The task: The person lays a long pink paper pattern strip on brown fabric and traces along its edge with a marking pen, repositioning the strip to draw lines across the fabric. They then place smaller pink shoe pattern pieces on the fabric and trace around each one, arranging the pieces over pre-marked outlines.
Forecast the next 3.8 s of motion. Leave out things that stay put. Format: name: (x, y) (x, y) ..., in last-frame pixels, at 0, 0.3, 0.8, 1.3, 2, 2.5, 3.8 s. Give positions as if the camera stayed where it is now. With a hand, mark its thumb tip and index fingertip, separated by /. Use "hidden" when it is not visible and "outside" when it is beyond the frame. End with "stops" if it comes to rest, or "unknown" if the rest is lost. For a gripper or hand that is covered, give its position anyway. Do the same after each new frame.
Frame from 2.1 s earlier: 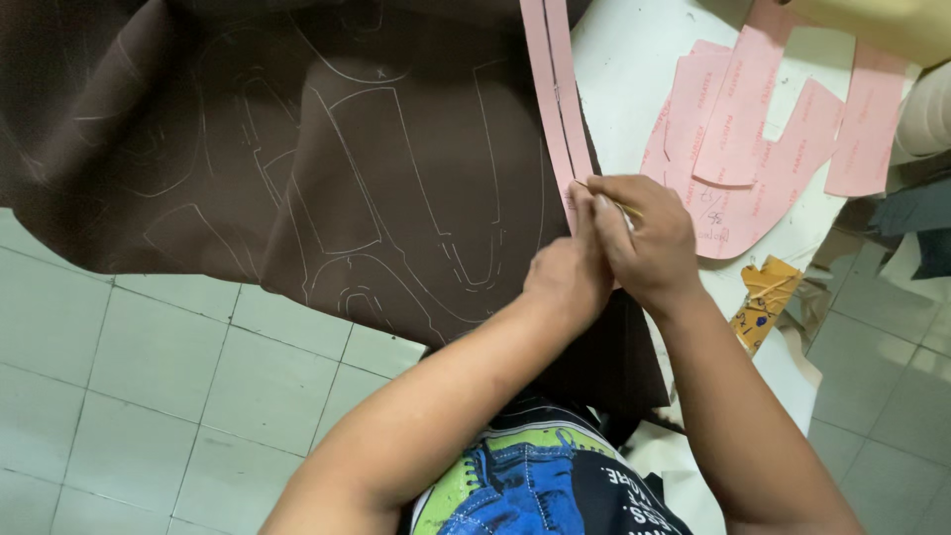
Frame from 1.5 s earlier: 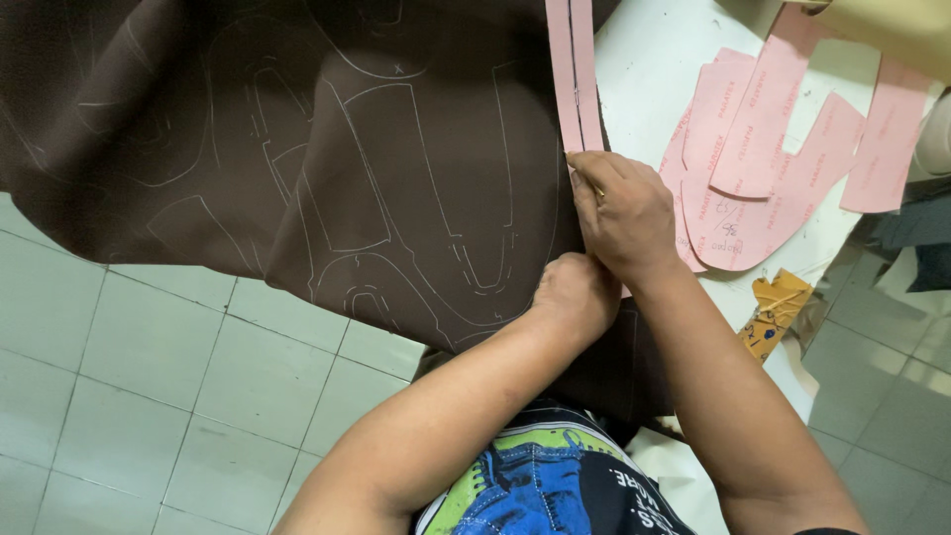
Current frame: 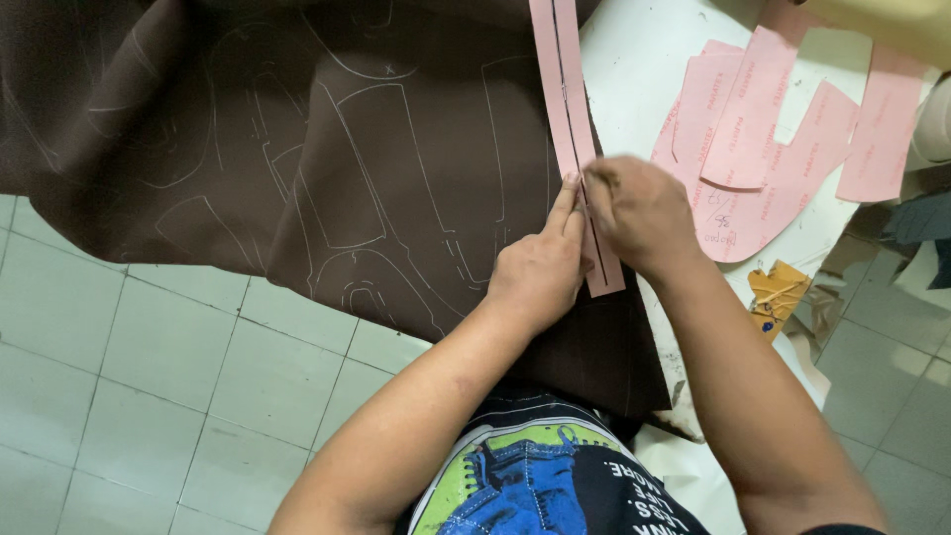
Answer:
long pink paper pattern strip: (569, 119) (572, 112) (569, 112) (565, 98) (596, 266) (594, 330) (587, 307)
thin gold marking pen: (602, 178) (603, 196) (604, 224) (605, 252) hidden hidden (671, 339)
left hand: (582, 266)/(569, 215) (587, 265)/(572, 217) (586, 261)/(570, 204) (558, 250)/(555, 187) (575, 222)/(540, 164) (572, 230)/(561, 212) (567, 253)/(567, 213)
right hand: (590, 172)/(590, 171) (604, 196)/(602, 192) (606, 263)/(607, 255) (577, 269)/(618, 224) (637, 391)/(634, 388) (633, 442)/(635, 440) (684, 339)/(672, 338)

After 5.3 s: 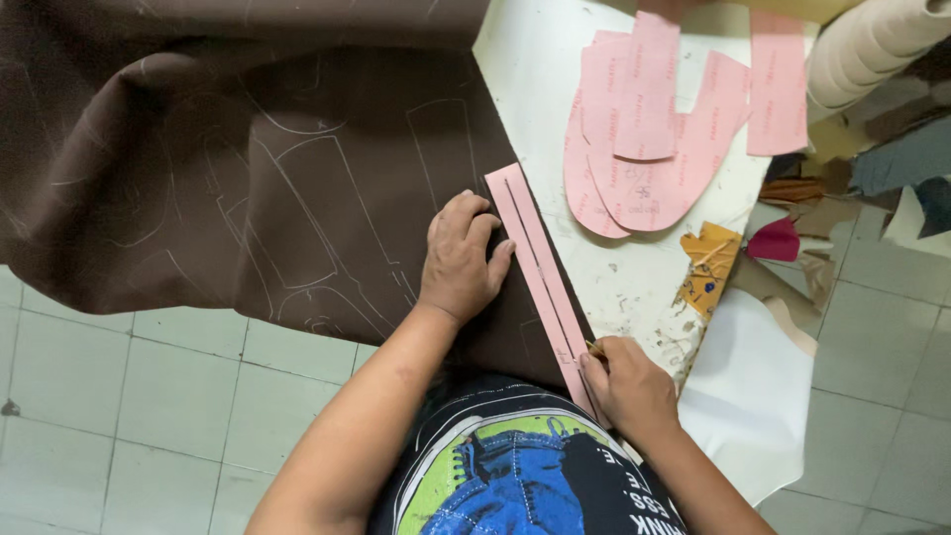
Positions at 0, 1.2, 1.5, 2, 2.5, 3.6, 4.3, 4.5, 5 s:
long pink paper pattern strip: (550, 297) (725, 325) (670, 357) (652, 291) (601, 167) (610, 103) (494, 135) (480, 134) (473, 152)
brown fabric sheet with traced outlines: (270, 186) (287, 160) (289, 161) (258, 150) (257, 99) (218, 131) (213, 161) (208, 162) (215, 168)
left hand: (513, 246)/(497, 224) (423, 132)/(392, 106) (423, 143)/(386, 98) (366, 113)/(360, 105) outside (328, 212)/(308, 168) (354, 210)/(333, 171) (386, 218)/(357, 194) (410, 231)/(343, 201)
right hand: (578, 363)/(595, 346) (647, 403)/(643, 397) (606, 413)/(608, 407) (615, 408)/(621, 401) (577, 257)/(588, 237) (611, 209)/(607, 209) (561, 181)/(581, 172) (548, 174)/(569, 166) (577, 168)/(583, 157)

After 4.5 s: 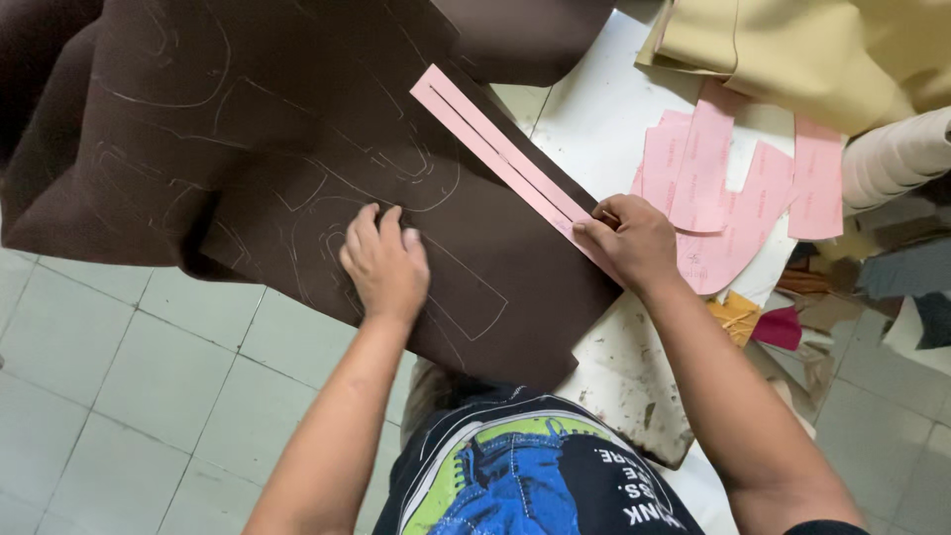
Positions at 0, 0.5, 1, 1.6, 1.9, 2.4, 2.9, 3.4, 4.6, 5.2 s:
long pink paper pattern strip: (522, 177) (513, 191) (513, 191) (513, 191) (516, 196) (511, 196) (516, 162) (510, 172) stops
thin gold marking pen: hidden hidden hidden hidden hidden (632, 282) (639, 237) (635, 248) (633, 254) hidden
left hand: (418, 238)/(394, 209) (439, 254)/(382, 214) (437, 252)/(385, 211) (433, 253)/(390, 214) (451, 266)/(432, 238) (509, 340)/(500, 286) (555, 311)/(564, 277) (569, 288)/(574, 240) stops
right hand: (579, 225)/(599, 221) (609, 225)/(615, 216) (639, 282)/(642, 243) (684, 300)/(691, 262) (615, 298)/(634, 258) (609, 286)/(627, 252) (626, 246)/(628, 240) (616, 252)/(620, 238) (619, 252)/(620, 242) (610, 278)/(618, 256)

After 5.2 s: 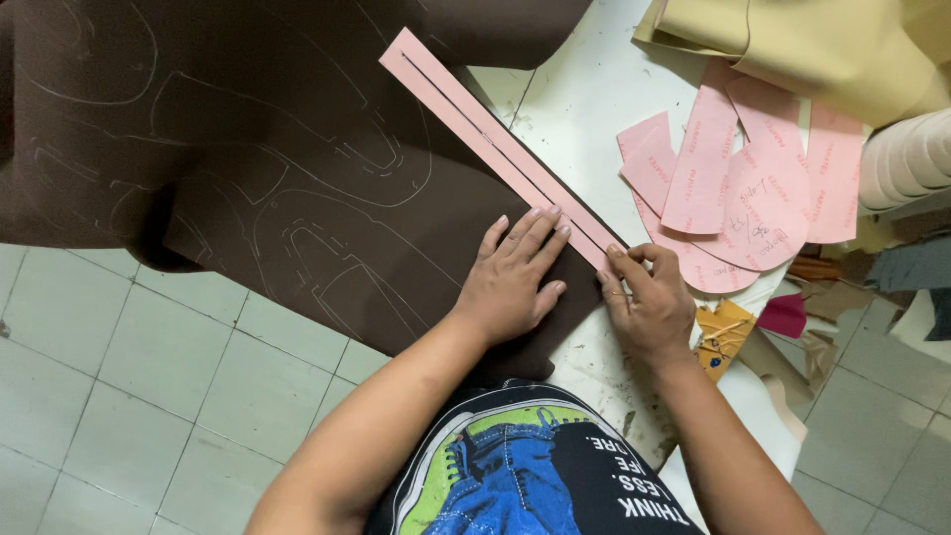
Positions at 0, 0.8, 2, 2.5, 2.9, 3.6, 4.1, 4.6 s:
left hand: (563, 288)/(565, 227) (633, 520)/(686, 508) (484, 302)/(499, 273) stops
right hand: (601, 275)/(611, 252) (608, 268)/(616, 244) (604, 262)/(619, 239) (604, 263)/(624, 235) stops

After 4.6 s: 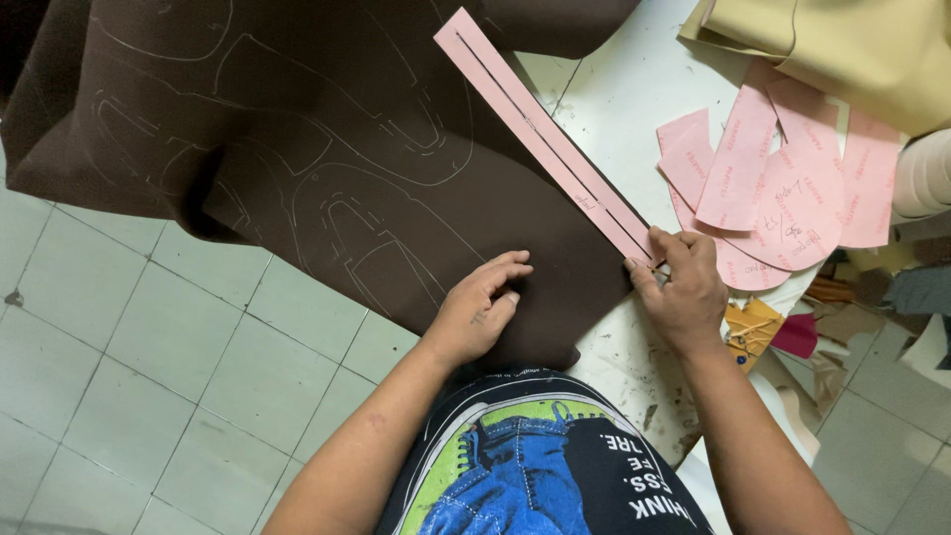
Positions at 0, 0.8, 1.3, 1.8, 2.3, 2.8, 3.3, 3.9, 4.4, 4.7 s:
long pink paper pattern strip: (548, 144) (548, 143) (577, 43) (581, 55) (529, 72) (629, 236) (596, 370) (563, 232) (399, 138) (396, 138)
brown fabric sheet with traced outlines: (294, 126) (295, 130) (315, 109) (319, 109) (302, 123) (302, 118) (244, 87) (284, 79) (256, 87) (248, 89)
left hand: (510, 298)/(527, 273) (451, 277)/(428, 230) (455, 192)/(426, 142) (459, 188)/(429, 138) (475, 218)/(441, 160) (352, 231)/(303, 187) (304, 197)/(281, 139) (379, 206)/(322, 125) (377, 222)/(318, 130) (377, 222)/(316, 130)
right hand: (629, 266)/(656, 233) (632, 256)/(647, 247) (653, 122)/(670, 118) (645, 150)/(658, 148) (618, 191)/(629, 191) (675, 352)/(680, 357) (587, 484)/(589, 493) (511, 374)/(517, 359) (460, 271)/(466, 272) (457, 271)/(462, 276)

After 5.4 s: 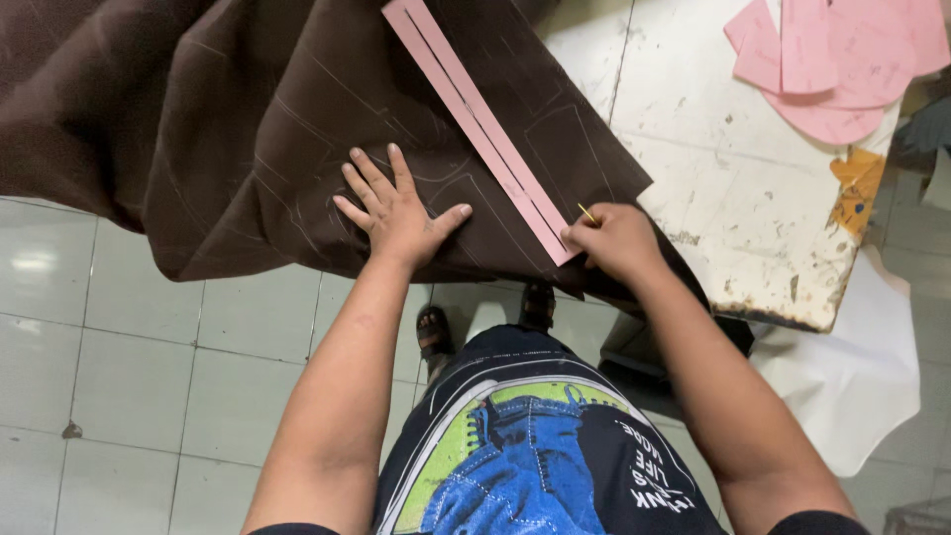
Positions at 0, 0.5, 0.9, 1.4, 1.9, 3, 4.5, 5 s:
long pink paper pattern strip: (483, 128) (478, 122) (484, 121) (489, 118) (487, 118) (479, 107) (483, 123) (505, 94)
thin gold marking pen: (587, 214) (576, 212) (575, 214) (577, 216) (575, 217) hidden (594, 246) hidden
left hand: (470, 213)/(388, 146) (469, 214)/(387, 147) (469, 213)/(388, 146) (471, 213)/(388, 147) (469, 213)/(386, 147) (520, 231)/(503, 184) (527, 237)/(497, 169) (510, 228)/(484, 162)
right hand: (567, 233)/(576, 241) (559, 230)/(569, 239) (557, 229)/(572, 236) (559, 229)/(571, 237) (558, 229)/(571, 237) (530, 252)/(545, 200) (575, 252)/(581, 232) (571, 229)/(579, 231)

